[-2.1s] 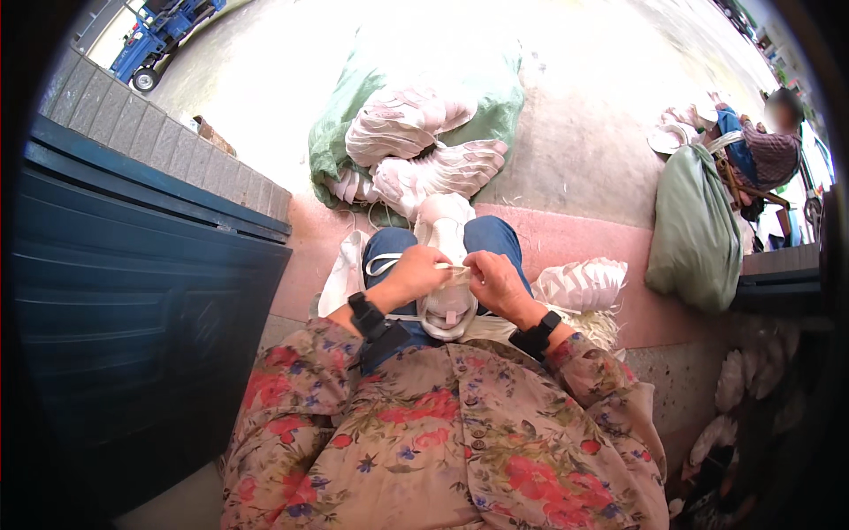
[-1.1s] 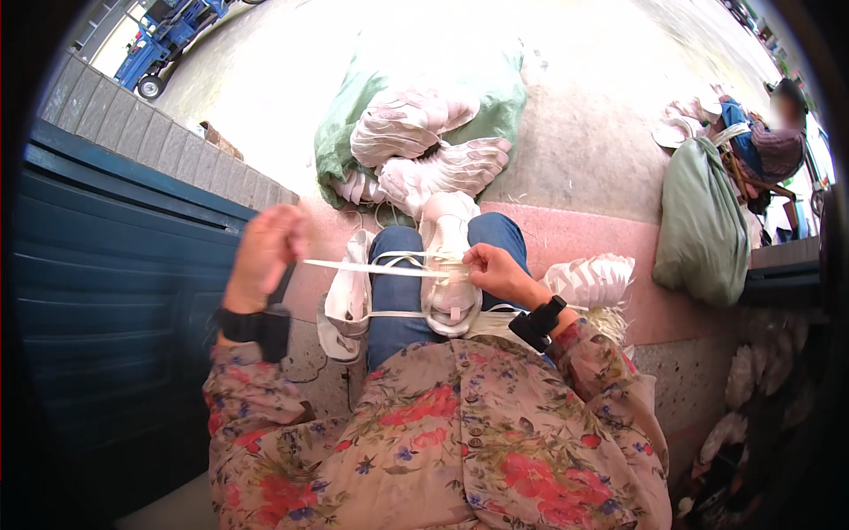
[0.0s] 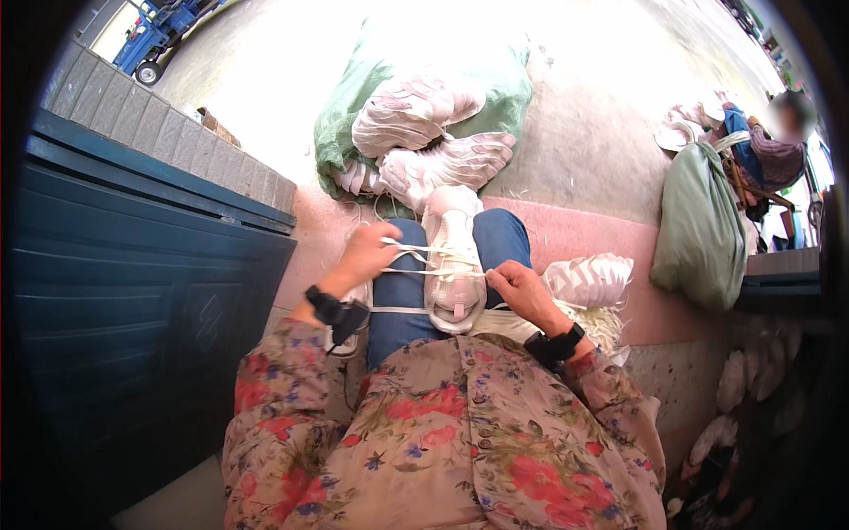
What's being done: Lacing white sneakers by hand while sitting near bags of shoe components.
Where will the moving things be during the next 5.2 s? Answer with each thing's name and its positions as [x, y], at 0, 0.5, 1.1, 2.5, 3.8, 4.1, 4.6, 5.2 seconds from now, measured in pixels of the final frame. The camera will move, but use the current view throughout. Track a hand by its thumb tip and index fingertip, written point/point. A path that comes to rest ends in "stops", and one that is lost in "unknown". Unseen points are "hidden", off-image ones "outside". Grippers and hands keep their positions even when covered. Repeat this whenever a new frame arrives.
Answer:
left hand: [391, 246]/[392, 236] [407, 240]/[405, 238] [332, 214]/[335, 218] [431, 249]/[429, 246] [439, 292]/[430, 284] [433, 291]/[431, 282] [426, 269]/[437, 254] [404, 272]/[413, 262]
right hand: [488, 275]/[493, 281] [530, 258]/[523, 266] [724, 263]/[717, 276] [503, 279]/[493, 274] [523, 281]/[516, 277] [646, 302]/[651, 292] [494, 280]/[482, 264] [547, 228]/[535, 219]

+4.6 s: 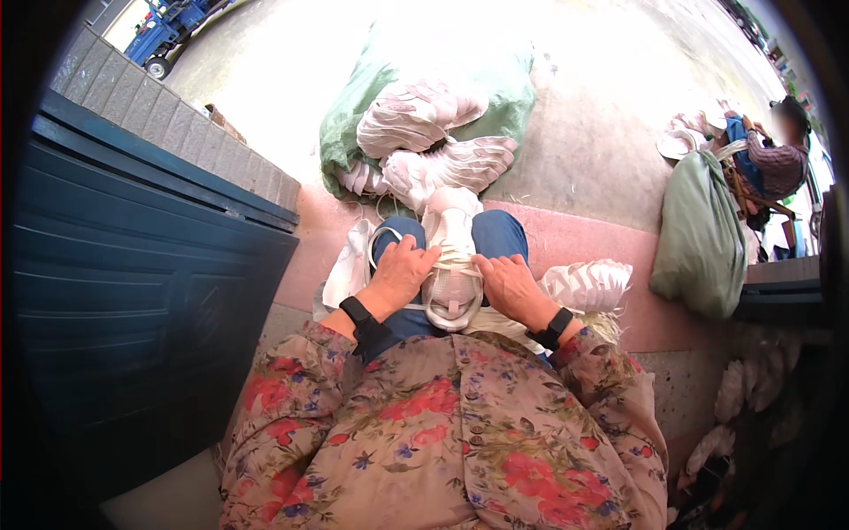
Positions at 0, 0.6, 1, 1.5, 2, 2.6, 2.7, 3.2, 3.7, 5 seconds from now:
left hand: [424, 266]/[436, 251] [402, 268]/[412, 259] [407, 266]/[411, 260] [411, 266]/[416, 256] [417, 271]/[423, 256] [422, 272]/[427, 265] [419, 275]/[425, 267] [419, 278]/[425, 269] [417, 273]/[420, 268] [429, 268]/[425, 271]
right hand: [491, 279]/[480, 263] [544, 228]/[532, 219] [519, 269]/[528, 261] [508, 280]/[503, 278] [516, 308]/[505, 305] [492, 274]/[492, 277] [491, 274]/[494, 276] [476, 281]/[488, 279] [485, 279]/[481, 273] [443, 278]/[447, 280]

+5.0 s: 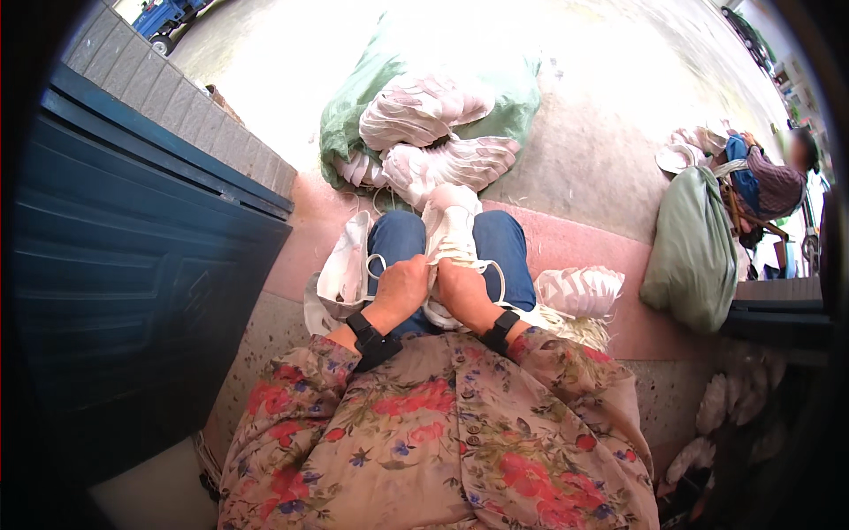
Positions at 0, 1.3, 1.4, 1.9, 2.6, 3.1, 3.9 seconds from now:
white and pink sneaker upper: [451, 246] [458, 240] [458, 240] [457, 262] [459, 264] [460, 231] [459, 252]
white shoelace: [455, 258] [492, 258] [492, 258] [467, 302] [461, 279] [461, 292] [498, 280]
left hand: [427, 264]/[423, 267] [476, 262]/[475, 259] [475, 263]/[473, 260] [478, 266]/[479, 256] [476, 244]/[476, 243] [485, 264]/[479, 259] [449, 278]/[450, 275]
right hand: [441, 276]/[444, 277] [495, 269]/[494, 276] [494, 272]/[493, 278] [499, 319]/[501, 316] [443, 336]/[458, 329] [422, 354]/[443, 353] [559, 298]/[559, 315]

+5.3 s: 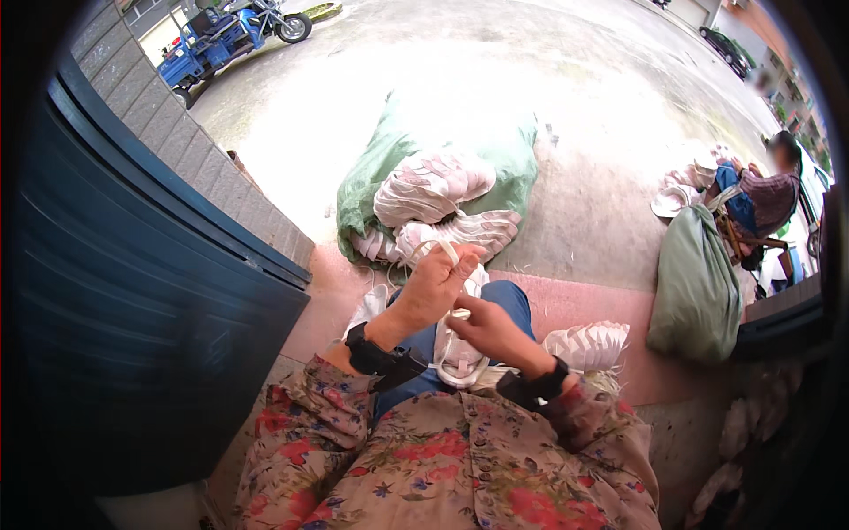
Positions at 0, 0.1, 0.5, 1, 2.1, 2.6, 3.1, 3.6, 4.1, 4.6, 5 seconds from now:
white and pink sneaker upper: [460, 338] [460, 338] [460, 338] [460, 338] [460, 338] [475, 312] [468, 313] [464, 318] stops
white shoelace: [458, 313] [448, 256] [465, 274] [467, 288] [463, 335] stops
left hand: [471, 256]/[477, 253] [471, 257]/[477, 246] [435, 243]/[451, 235] [460, 206]/[462, 176] [432, 346]/[428, 348] [432, 349]/[432, 347] [444, 353]/[435, 350] [447, 357]/[447, 353] [450, 353]/[449, 347] [452, 289]/[451, 283] [339, 334]/[342, 340]
right hand: [450, 315]/[452, 310] [444, 316]/[447, 315] [511, 292]/[497, 314] [507, 198]/[480, 213] [501, 348]/[503, 350] [497, 344]/[499, 348] [487, 349]/[496, 350] [490, 352]/[488, 341] [488, 347]/[485, 347] [490, 282]/[494, 277] [512, 349]/[511, 346]

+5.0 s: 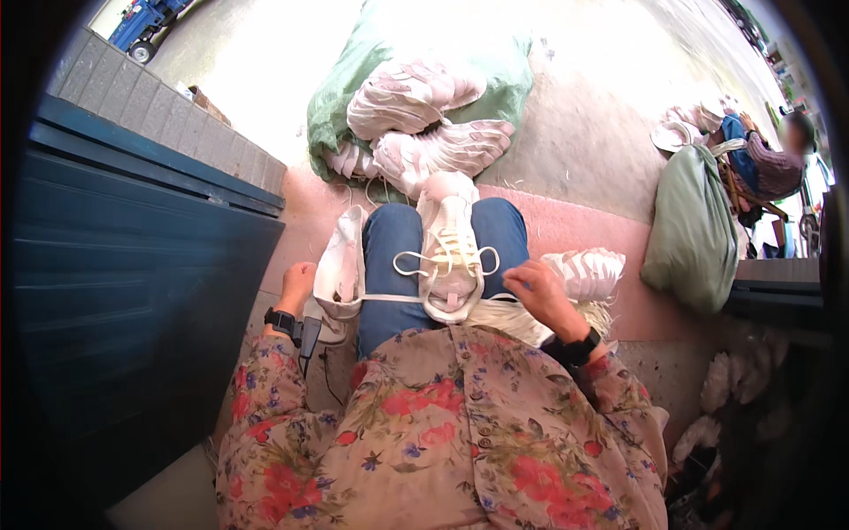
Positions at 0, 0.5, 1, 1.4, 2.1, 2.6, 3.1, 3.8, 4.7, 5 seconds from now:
white and pink sneaker upper: [450, 249] [449, 249] [438, 254] [388, 258] [388, 258] hidden hidden hidden hidden hidden
white shoelace: [448, 260] [448, 260] [443, 259] [423, 271] hidden hidden hidden hidden hidden hidden
white and pink sneaker upper: [341, 261] [338, 265] [298, 278] [270, 355] [406, 314] [457, 265] [449, 277] [455, 256] [449, 217] [450, 240]
left hand: [314, 265]/[318, 271] [326, 275]/[332, 276] [305, 293]/[284, 276] [355, 346]/[332, 323] [310, 294]/[300, 309] [407, 304]/[392, 284] [417, 291]/[417, 267] [426, 309]/[429, 292] [423, 294]/[416, 277] [418, 298]/[414, 281]
right hand: [508, 281]/[506, 276] [498, 282]/[499, 283] [476, 278]/[478, 275] [341, 277]/[336, 299] [458, 280]/[439, 264] [514, 213]/[487, 199] [508, 245]/[489, 258] [488, 258]/[496, 237] [465, 296]/[472, 269] [466, 300]/[473, 276]

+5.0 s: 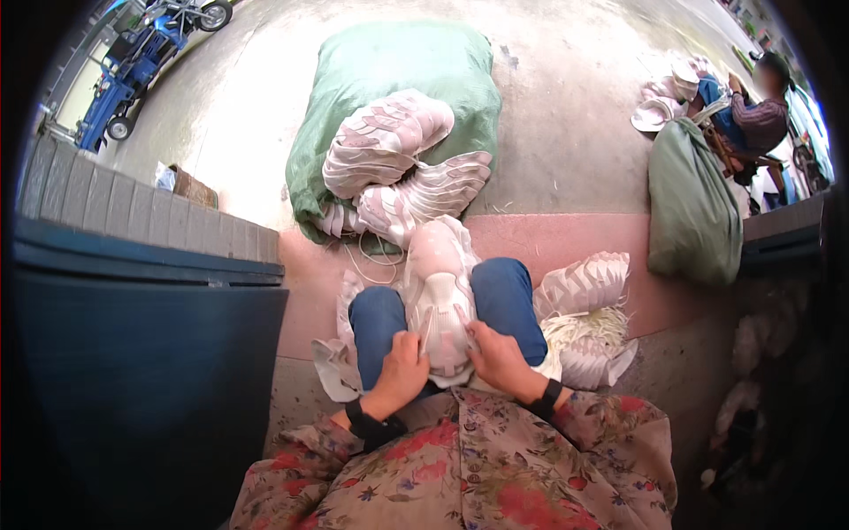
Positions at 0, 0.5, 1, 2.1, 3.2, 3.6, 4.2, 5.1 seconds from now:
white and pink sneaker upper: [442, 302] [441, 312] [444, 321] [444, 321] [445, 308] stops
white shoelace: hidden hidden hidden [484, 333] [451, 305] [451, 306] [444, 304] [445, 311]
left hand: [424, 355]/[417, 340] [425, 345]/[419, 334] [425, 368]/[424, 355] [415, 349]/[415, 348] [448, 310]/[440, 309] [446, 308]/[439, 304] [438, 315]/[432, 304] [151, 371]/[155, 373]
right hand: [471, 349]/[473, 325] [473, 345]/[473, 316] [517, 350]/[513, 338] [594, 290]/[589, 282] [466, 304]/[466, 303] [463, 303]/[467, 304] [462, 307]/[449, 299] [644, 286]/[636, 281]

